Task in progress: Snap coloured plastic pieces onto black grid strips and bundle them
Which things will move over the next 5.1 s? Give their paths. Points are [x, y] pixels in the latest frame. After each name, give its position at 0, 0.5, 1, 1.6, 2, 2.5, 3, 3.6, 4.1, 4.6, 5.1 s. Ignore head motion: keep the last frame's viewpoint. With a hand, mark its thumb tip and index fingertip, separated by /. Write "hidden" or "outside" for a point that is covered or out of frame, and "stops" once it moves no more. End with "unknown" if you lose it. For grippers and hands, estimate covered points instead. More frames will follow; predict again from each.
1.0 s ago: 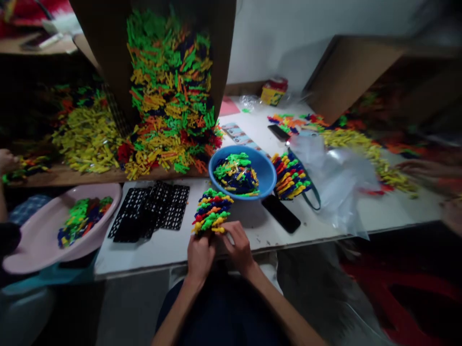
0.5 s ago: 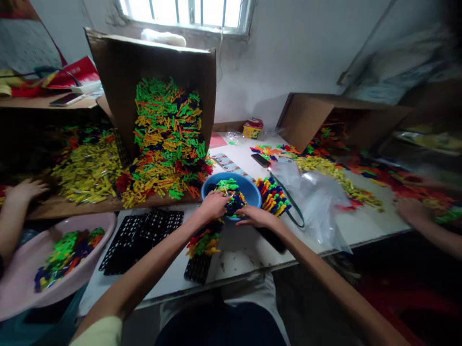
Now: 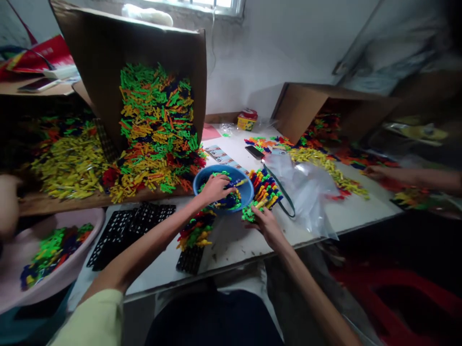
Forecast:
black grid strip with coloured pieces: [195, 237] [195, 237] [195, 237] [196, 230] [196, 228] [197, 229] [197, 229] [197, 228] [200, 229] stops
bunch of dark blue plastic pieces: hidden [148, 237] [190, 264] [190, 256] [189, 257] [188, 255] [186, 253] hidden hidden hidden hidden
bunch of green plastic pieces: [250, 212] [245, 238] [220, 249] [202, 257] [207, 261] [203, 256] [200, 253] [201, 255] [209, 246] [213, 246] [215, 243]
left hand: [233, 187]/[230, 188] [152, 240]/[145, 239] [186, 269]/[189, 257] [189, 256]/[190, 249] [190, 255]/[190, 251] [189, 253]/[188, 252] [189, 254]/[187, 249] [192, 250]/[191, 241] [199, 263]/[199, 249] stops
right hand: [251, 206]/[250, 206] [234, 239]/[239, 237] [216, 256]/[217, 250] [207, 259]/[201, 253] [205, 259]/[202, 253] [202, 255]/[199, 252] [202, 254]/[203, 255] [202, 254]/[202, 257] [206, 251]/[208, 251] [210, 249]/[210, 251] [210, 248]/[212, 249]

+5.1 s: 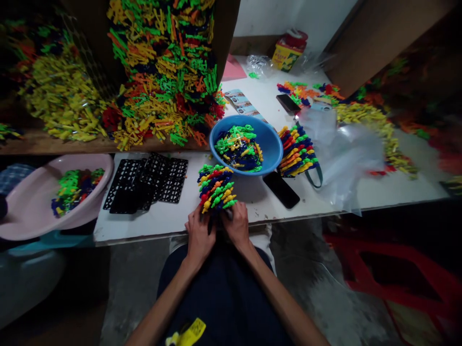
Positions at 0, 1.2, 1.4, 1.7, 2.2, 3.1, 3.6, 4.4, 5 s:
bunch of green plastic pieces: hidden hidden hidden [234, 126] [155, 153] [211, 223] [195, 225] [206, 210] [209, 209]
bunch of dark blue plastic pieces: hidden hidden hidden hidden [255, 168] [223, 227] [220, 213] [220, 210] [220, 209]
left hand: [212, 221]/[212, 208] [222, 147]/[229, 141] [232, 143]/[232, 141] [240, 129]/[234, 126] [168, 172]/[178, 167] [210, 235]/[212, 226] [205, 223]/[203, 220] [204, 217]/[207, 214] [206, 212]/[207, 211]
right hand: [223, 208]/[224, 209] [243, 157]/[246, 156] unknown

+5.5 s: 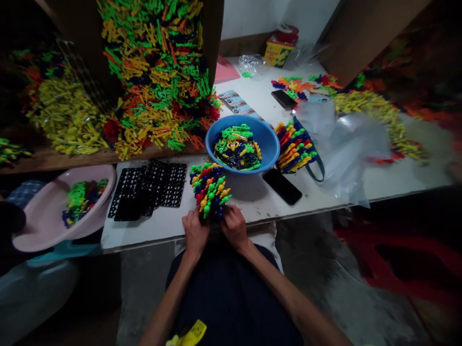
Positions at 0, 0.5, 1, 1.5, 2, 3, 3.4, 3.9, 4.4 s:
black grid strip with coloured pieces: [210, 191] [210, 191] [210, 188] [212, 185] [213, 184] [210, 190] [212, 189] [210, 186] [206, 181]
bunch of dark blue plastic pieces: [219, 210] hidden hidden hidden hidden [220, 232] [217, 215] [212, 209] hidden
left hand: [206, 212]/[205, 208] [204, 224]/[205, 221] [211, 214]/[211, 212] [218, 203]/[216, 198] [218, 205]/[217, 199] [218, 237]/[222, 234] [215, 225]/[218, 220] [216, 209]/[214, 207] [211, 204]/[208, 201]
right hand: [221, 214]/[215, 210] [218, 215]/[214, 212] [216, 215]/[213, 208] [214, 214]/[212, 207] [214, 214]/[211, 208] [225, 221]/[216, 212] [220, 216]/[216, 209] [213, 210]/[213, 210] [211, 206]/[211, 207]

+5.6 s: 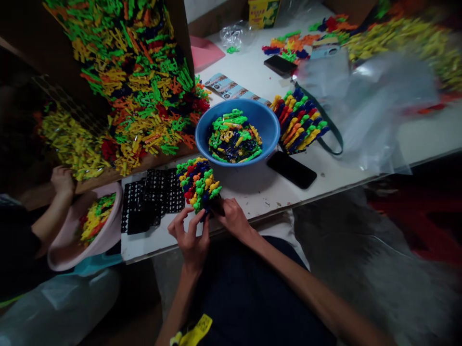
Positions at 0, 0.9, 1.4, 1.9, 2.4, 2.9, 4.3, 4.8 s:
black grid strip with coloured pieces: [199, 185] [199, 181] [196, 181] [195, 179] [193, 180] [189, 182] [193, 175] [193, 174]
left hand: [205, 217]/[203, 211] [208, 204]/[206, 206] [205, 208]/[206, 199] [202, 205]/[199, 199] [200, 205]/[197, 200] [199, 203]/[197, 199] [199, 199]/[200, 191] [200, 187]/[197, 187]
right hand: [213, 208]/[215, 204] [210, 209]/[212, 207] [207, 205]/[210, 203] [205, 204]/[209, 203] [212, 192]/[215, 182] [211, 190]/[211, 189] [203, 198]/[204, 193] [204, 198]/[204, 194]

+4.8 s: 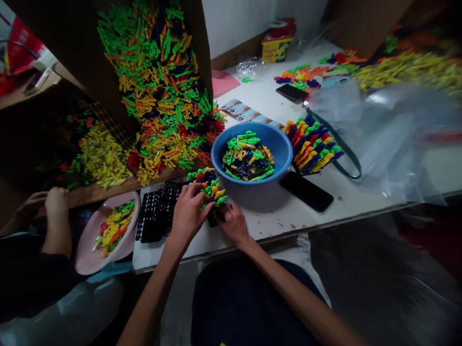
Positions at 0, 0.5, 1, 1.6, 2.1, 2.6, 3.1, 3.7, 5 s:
black grid strip with coloured pieces: [208, 188] [209, 190] [208, 195] [209, 202] [209, 202] [209, 202] [209, 202] [209, 202] [214, 200]
bunch of dark blue plastic pieces: hidden hidden hidden hidden hidden [247, 161] [249, 236] [240, 233] [236, 217]
left hand: [214, 202]/[211, 201] [210, 206]/[212, 205] [197, 216]/[194, 210] [206, 234]/[199, 228] [201, 223]/[195, 213] [194, 248]/[192, 238] [241, 254]/[240, 231] [225, 238]/[228, 232] [217, 236]/[216, 228]
right hand: [215, 213]/[216, 209] [217, 214]/[217, 212] [215, 213]/[217, 211] [241, 206]/[237, 203] [246, 174]/[243, 171] [253, 165]/[245, 157] [243, 246]/[236, 232] [236, 243]/[238, 242] [232, 215]/[230, 214]

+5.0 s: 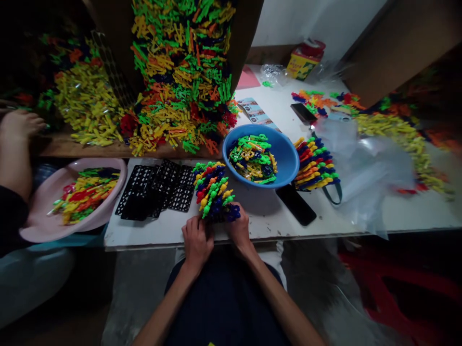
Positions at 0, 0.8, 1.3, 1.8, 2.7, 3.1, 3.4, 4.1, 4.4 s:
bunch of dark blue plastic pieces: [230, 212] [224, 210] [219, 204] hidden hidden hidden hidden hidden hidden
bunch of yellow plastic pieces: hidden hidden hidden hidden [255, 148] [249, 141] [195, 198] [211, 215] [207, 215]
bunch of green plastic pieces: hidden hidden hidden hidden hidden [315, 141] [257, 204] [225, 205] [223, 215]
left hand: [207, 227]/[207, 219] [207, 227]/[207, 218] [205, 225]/[208, 216] [251, 155]/[254, 138] [261, 137]/[258, 141] [239, 132]/[231, 140] [193, 224]/[200, 218] [206, 216]/[209, 213] [205, 215]/[206, 213]
right hand: [226, 210]/[224, 208] [223, 209]/[224, 208] [225, 207]/[223, 201] [249, 155]/[256, 138] unknown

